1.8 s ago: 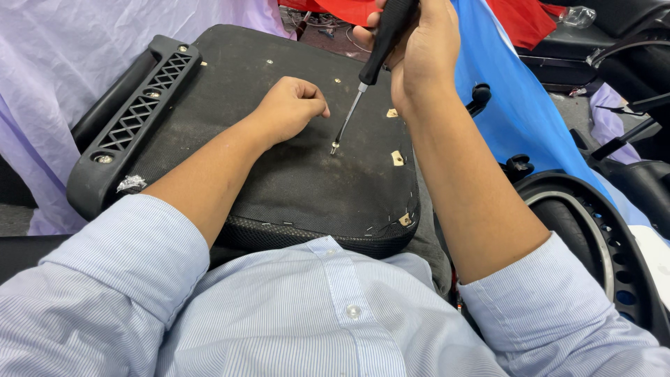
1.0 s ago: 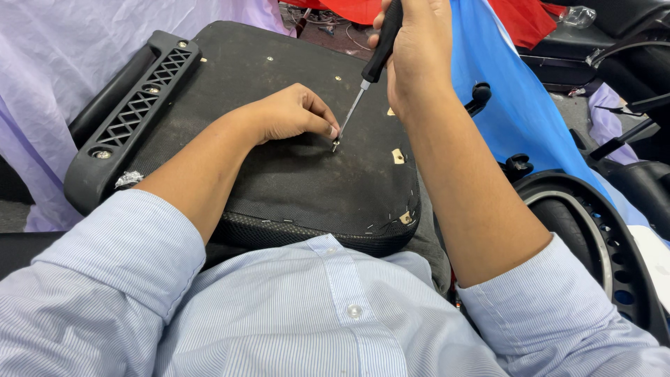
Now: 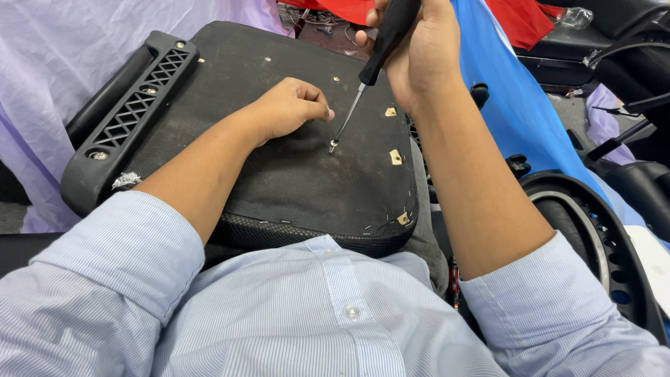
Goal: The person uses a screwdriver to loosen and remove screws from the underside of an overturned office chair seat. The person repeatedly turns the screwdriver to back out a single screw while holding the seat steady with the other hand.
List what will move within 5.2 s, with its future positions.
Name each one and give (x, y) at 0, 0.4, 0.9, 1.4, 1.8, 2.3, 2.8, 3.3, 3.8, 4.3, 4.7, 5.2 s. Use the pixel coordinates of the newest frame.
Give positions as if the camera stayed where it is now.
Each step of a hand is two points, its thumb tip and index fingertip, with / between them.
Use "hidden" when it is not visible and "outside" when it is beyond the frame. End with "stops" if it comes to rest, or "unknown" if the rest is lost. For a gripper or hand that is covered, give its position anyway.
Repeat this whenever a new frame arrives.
left hand: (330, 115)/(325, 123) (328, 102)/(317, 115) (337, 137)/(341, 132) (336, 136)/(338, 133) (333, 129)/(336, 130) (326, 109)/(328, 118) (327, 108)/(329, 116) (330, 108)/(330, 116) (334, 150)/(338, 140) (331, 150)/(336, 140) (324, 103)/(331, 116) (324, 102)/(331, 116)

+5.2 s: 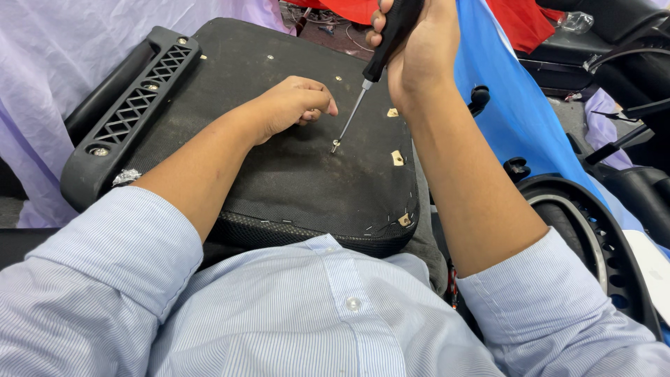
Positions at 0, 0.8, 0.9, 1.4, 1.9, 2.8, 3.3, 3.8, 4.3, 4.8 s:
black-handled screwdriver: (376, 67) (372, 68) (373, 69) (375, 69) (374, 69) (372, 70) (378, 69) (371, 69) (379, 78) (385, 78)
left hand: (326, 101)/(332, 116) (333, 111)/(338, 121) (337, 125)/(341, 126) (336, 144)/(345, 140) (335, 144)/(345, 140) (335, 146)/(343, 142) (335, 148)/(345, 144) (331, 127)/(340, 125) (331, 121)/(337, 126) (337, 146)/(343, 140)
right hand: outside outside/(399, 0) outside/(399, 1) outside/(401, 2) outside/(389, 8) outside/(383, 10) outside outside outside/(404, 11) outside/(413, 14)

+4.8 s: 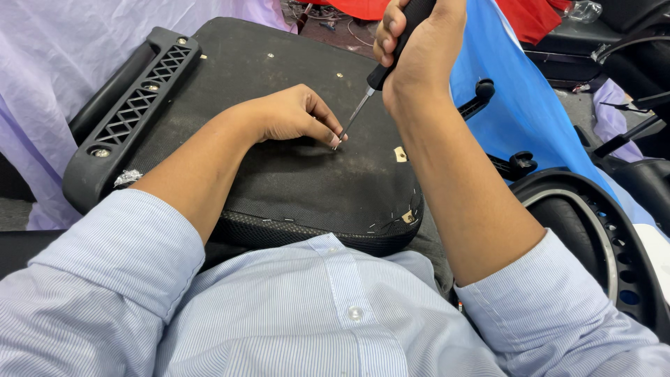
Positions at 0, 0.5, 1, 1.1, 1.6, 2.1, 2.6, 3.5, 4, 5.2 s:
black-handled screwdriver: (381, 73) (379, 70) (370, 67) (370, 67) (376, 72) (379, 69) (383, 69) (368, 63) (366, 66) (373, 66)
left hand: (334, 143)/(342, 138) (335, 142)/(342, 139) (323, 101)/(323, 114) (323, 103)/(322, 115) (334, 138)/(339, 137) (341, 145)/(347, 142) (338, 143)/(341, 139) (318, 96)/(318, 106) (320, 97)/(320, 109) (345, 149)/(340, 143)
right hand: outside/(408, 5) outside/(399, 2) outside outside outside/(396, 15) outside/(400, 5) outside outside outside outside

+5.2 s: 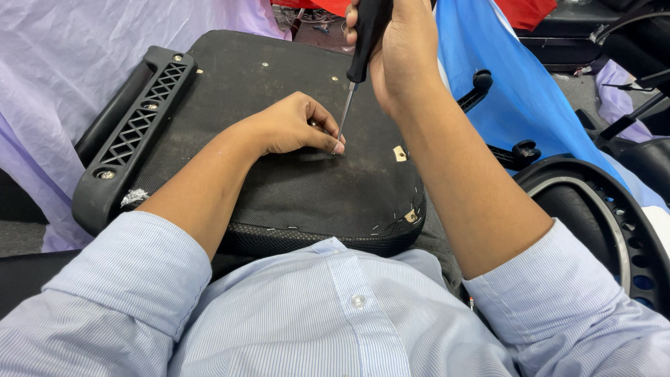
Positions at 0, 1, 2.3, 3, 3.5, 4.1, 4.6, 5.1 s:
black-handled screwdriver: (359, 67) (361, 68) (365, 70) (356, 83) (372, 74) (369, 74) (364, 75) (360, 78)
left hand: (339, 151)/(334, 146) (324, 110)/(334, 123) (323, 109)/(327, 122) (325, 108)/(326, 122) (323, 108)/(327, 121) (322, 109)/(326, 122) (322, 109)/(325, 123) (328, 112)/(330, 128)
right hand: outside outside outside/(374, 2) outside/(348, 20) outside/(388, 11) outside/(399, 10) outside/(391, 17) outside/(373, 20)

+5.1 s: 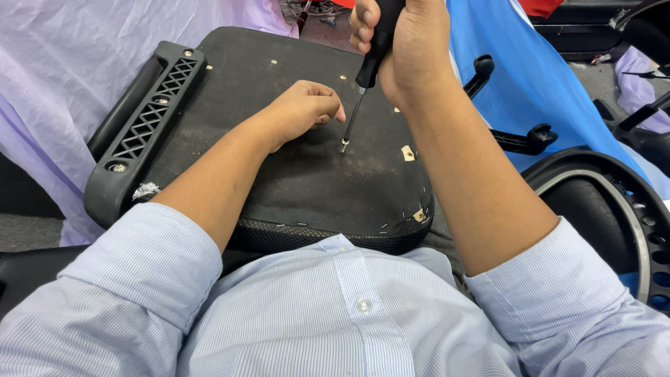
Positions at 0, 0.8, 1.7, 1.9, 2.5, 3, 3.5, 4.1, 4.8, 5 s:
right hand: outside/(383, 10) outside outside outside outside outside outside outside stops

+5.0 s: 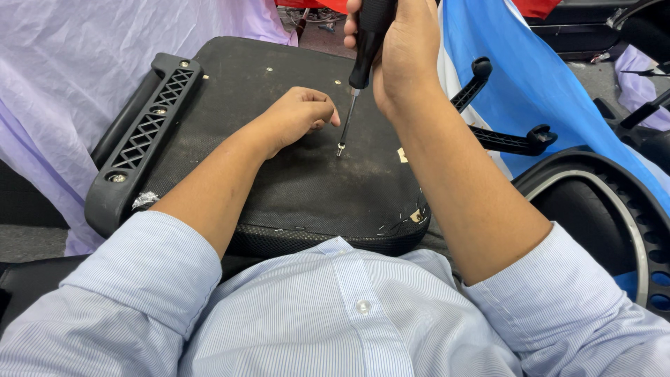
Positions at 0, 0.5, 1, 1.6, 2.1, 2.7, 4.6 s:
black-handled screwdriver: (361, 71) (364, 72) (369, 72) (376, 72) (371, 76) (368, 77) (381, 70)
right hand: outside outside/(378, 8) unknown

